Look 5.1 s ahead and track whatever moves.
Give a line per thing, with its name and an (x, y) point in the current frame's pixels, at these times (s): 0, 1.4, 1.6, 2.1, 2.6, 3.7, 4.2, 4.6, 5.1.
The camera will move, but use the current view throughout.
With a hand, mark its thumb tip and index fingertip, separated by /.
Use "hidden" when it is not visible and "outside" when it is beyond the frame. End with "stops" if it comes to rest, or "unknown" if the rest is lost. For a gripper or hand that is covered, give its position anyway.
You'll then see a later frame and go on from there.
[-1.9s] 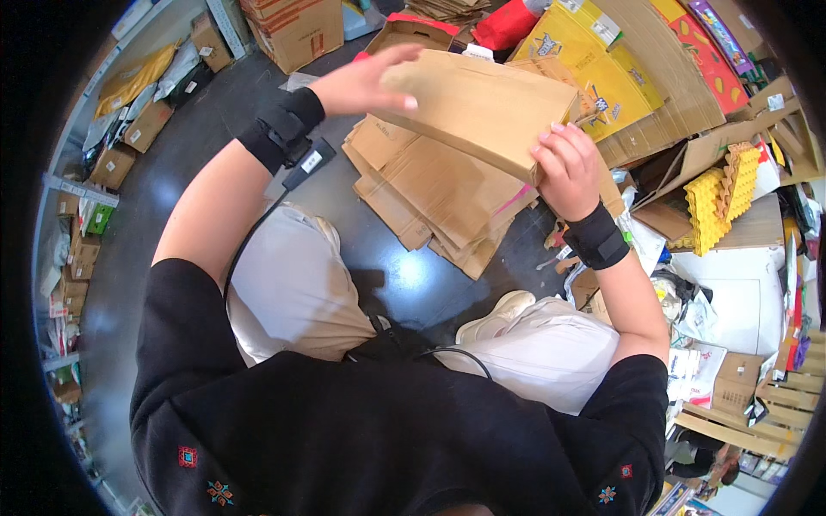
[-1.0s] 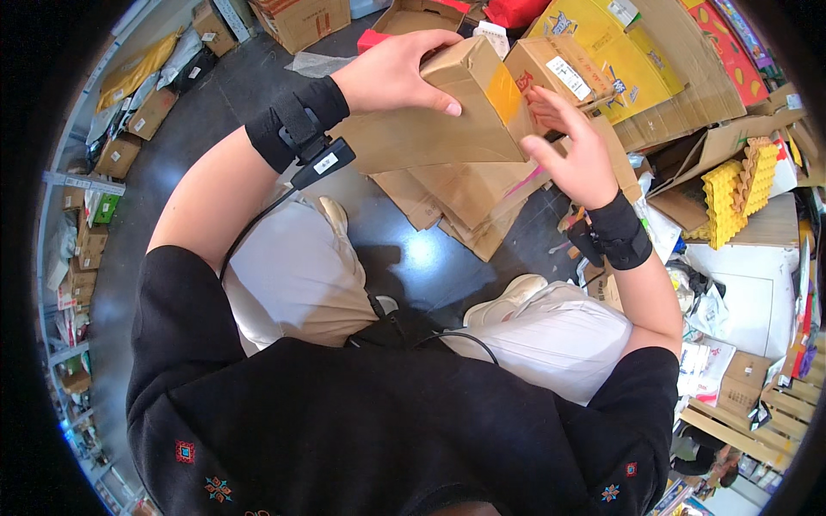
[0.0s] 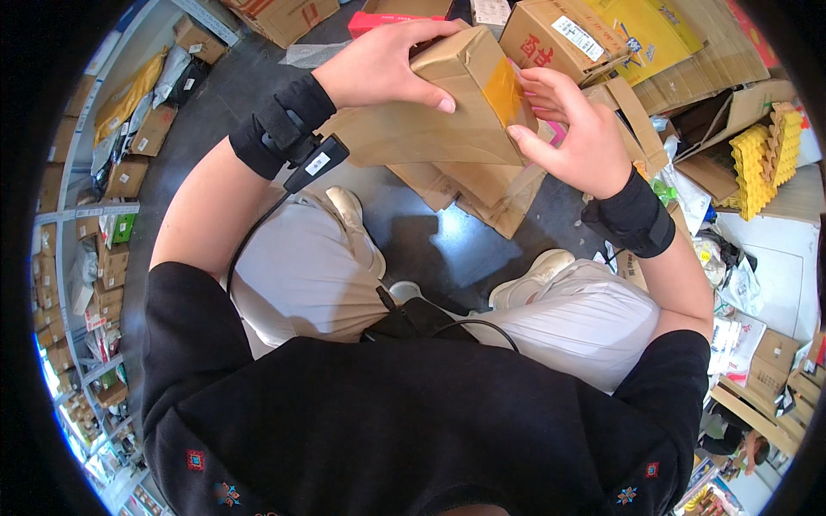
long brown cardboard box: (436, 114) (425, 125) (422, 125) (427, 96) (455, 100) (448, 52) (439, 64) (445, 62) (452, 73)
strip of orange packing tape: (502, 90) (505, 102) (505, 102) (486, 81) (510, 59) (517, 54) (511, 60) (505, 61) (514, 76)
left hand: (443, 104)/(462, 32) (443, 112)/(457, 43) (445, 110)/(455, 46) (418, 95)/(434, 32) (442, 57)/(428, 23) (497, 82)/(496, 86) (497, 97)/(492, 104) (494, 96)/(487, 99) (506, 105)/(490, 114)
right hand: (515, 128)/(528, 74) (510, 140)/(522, 71) (503, 140)/(515, 76) (522, 127)/(531, 70) (519, 110)/(546, 66) (502, 122)/(538, 49) (499, 133)/(527, 57) (500, 131)/(525, 63) (520, 108)/(525, 95)

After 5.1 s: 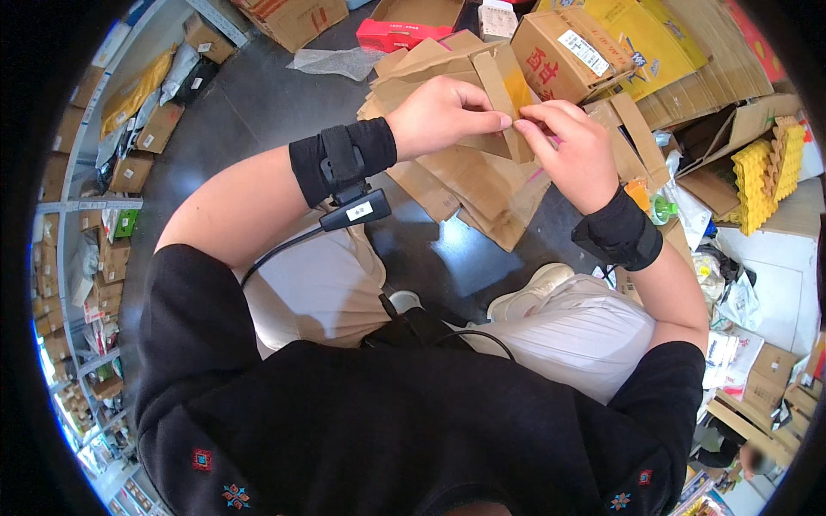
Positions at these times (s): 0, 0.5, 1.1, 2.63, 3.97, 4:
long brown cardboard box: (458, 88) (459, 93) (464, 91) (478, 105) (491, 100) (491, 99)
strip of orange packing tape: (519, 93) (529, 98) (536, 101) (521, 112) (532, 100) (532, 100)
left hand: (510, 121)/(494, 129) (517, 128)/(503, 132) (523, 131)/(513, 138) (495, 124)/(479, 135) (506, 77)/(504, 91) (505, 78)/(503, 90)
right hand: (524, 125)/(529, 111) (534, 128)/(537, 120) (543, 131)/(545, 125) (533, 119)/(532, 119) (540, 99)/(537, 110) (540, 98)/(536, 111)

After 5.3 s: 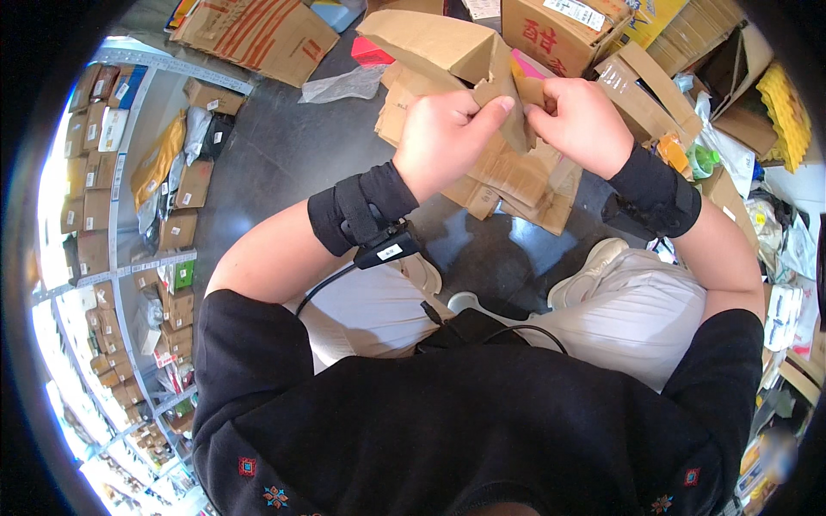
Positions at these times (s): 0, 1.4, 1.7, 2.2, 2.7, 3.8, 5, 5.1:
long brown cardboard box: (454, 62) (470, 57) (480, 37) (471, 19) outside (481, 82) (480, 100) (483, 100)
strip of orange packing tape: (527, 88) (522, 72) (532, 66) (522, 47) (538, 20) (540, 56) (538, 72) (545, 69)
left hand: (510, 104)/(482, 126) (507, 106)/(476, 127) (492, 101)/(475, 126) (482, 100)/(480, 92) (475, 97)/(512, 64) (483, 47)/(481, 40) (395, 24)/(400, 27) (347, 19)/(350, 23)
right hand: (531, 109)/(546, 110) (519, 97)/(538, 85) (539, 71)/(540, 76) (532, 59)/(534, 67) (556, 48)/(563, 50) (540, 55)/(538, 63) (550, 54)/(547, 69) (558, 53)/(555, 68)

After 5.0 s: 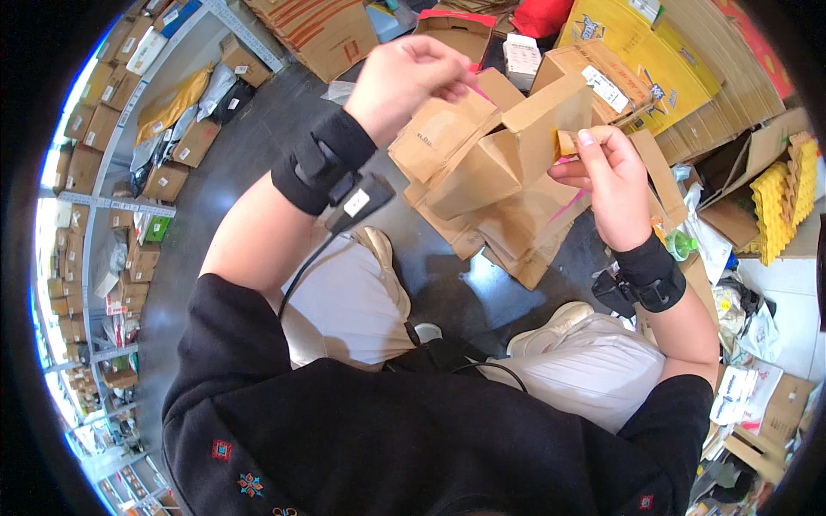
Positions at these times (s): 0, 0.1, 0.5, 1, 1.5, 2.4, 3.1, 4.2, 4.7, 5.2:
long brown cardboard box: (510, 152) (512, 153) (503, 158) (498, 162) (498, 160) (495, 167) (502, 149) (490, 188) (492, 192) (495, 180)
strip of orange packing tape: (567, 143) (573, 142) (571, 143) (567, 144) (566, 146) (557, 149) (540, 145) (542, 175) (541, 179) (549, 171)
left hand: (462, 61)/(463, 64) (418, 38)/(417, 42) (308, 77)/(312, 87) (315, 86)/(322, 92) (309, 93)/(303, 101) (300, 99)/(295, 113) (469, 65)/(463, 91) (531, 137)/(512, 152) (534, 139)/(520, 152) (519, 124)/(510, 137)
right hand: (582, 131)/(574, 142) (589, 132)/(580, 143) (585, 131)/(577, 140) (583, 135)/(577, 144) (580, 136)/(574, 145) (572, 137)/(566, 146) (558, 131)/(553, 141) (556, 175)/(542, 154) (553, 177)/(543, 167) (548, 170)/(546, 159)

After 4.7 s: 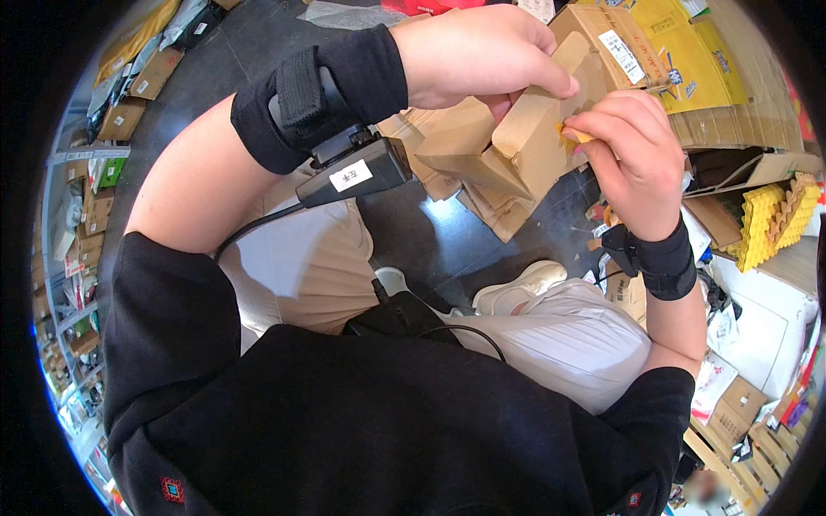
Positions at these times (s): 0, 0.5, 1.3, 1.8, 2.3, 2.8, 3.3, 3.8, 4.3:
long brown cardboard box: (510, 135) (510, 122) (462, 58) (474, 70) (489, 75) (484, 57) (443, 19) (387, 16) (393, 9)
strip of orange packing tape: (573, 134) (581, 127) (563, 75) (565, 120) (565, 103) (577, 109) (602, 115) (608, 123) (679, 174)
left hand: (577, 87)/(554, 98) (560, 65)/(543, 78) (493, 2)/(496, 9) (519, 26)/(523, 28) outside outside outside outside outside
right hand: (586, 135)/(581, 122) (578, 125)/(584, 114) (608, 112)/(602, 88) (561, 103)/(563, 119) (580, 100)/(581, 115) (612, 132)/(617, 142) (642, 147)/(644, 153) (657, 161)/(656, 165) (699, 171)/(695, 169)

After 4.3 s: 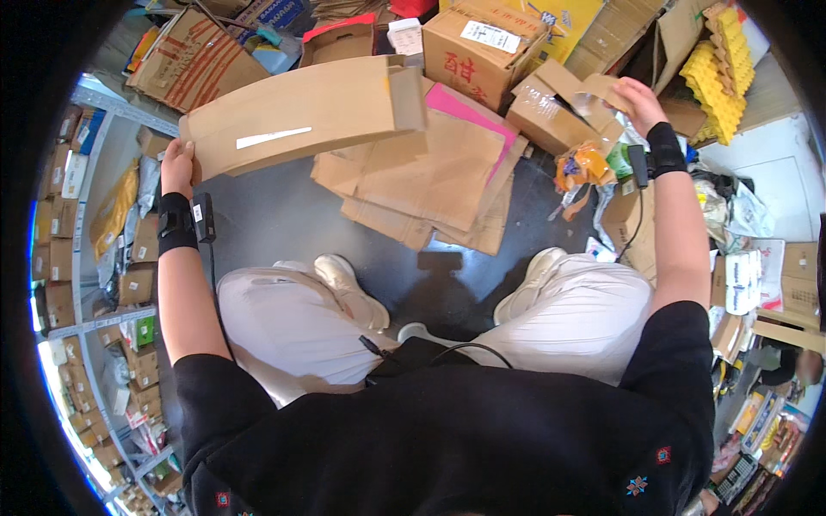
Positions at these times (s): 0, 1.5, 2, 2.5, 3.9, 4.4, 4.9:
long brown cardboard box: (299, 116) (358, 133) stops
strip of orange packing tape: (600, 101) (461, 129) (599, 151) (585, 171) (590, 172) (591, 173) (584, 172)
left hand: (192, 140)/(194, 138) (465, 160)/(473, 164) (443, 179)/(448, 169) (440, 174)/(443, 169) (416, 175)/(419, 167) (415, 176)/(417, 168) (408, 176)/(411, 170)
right hand: (615, 85)/(611, 85) (478, 94)/(474, 90) (602, 131)/(596, 133) (587, 153)/(593, 149) (581, 151)/(625, 142) (583, 153)/(627, 145) (580, 149)/(612, 148)

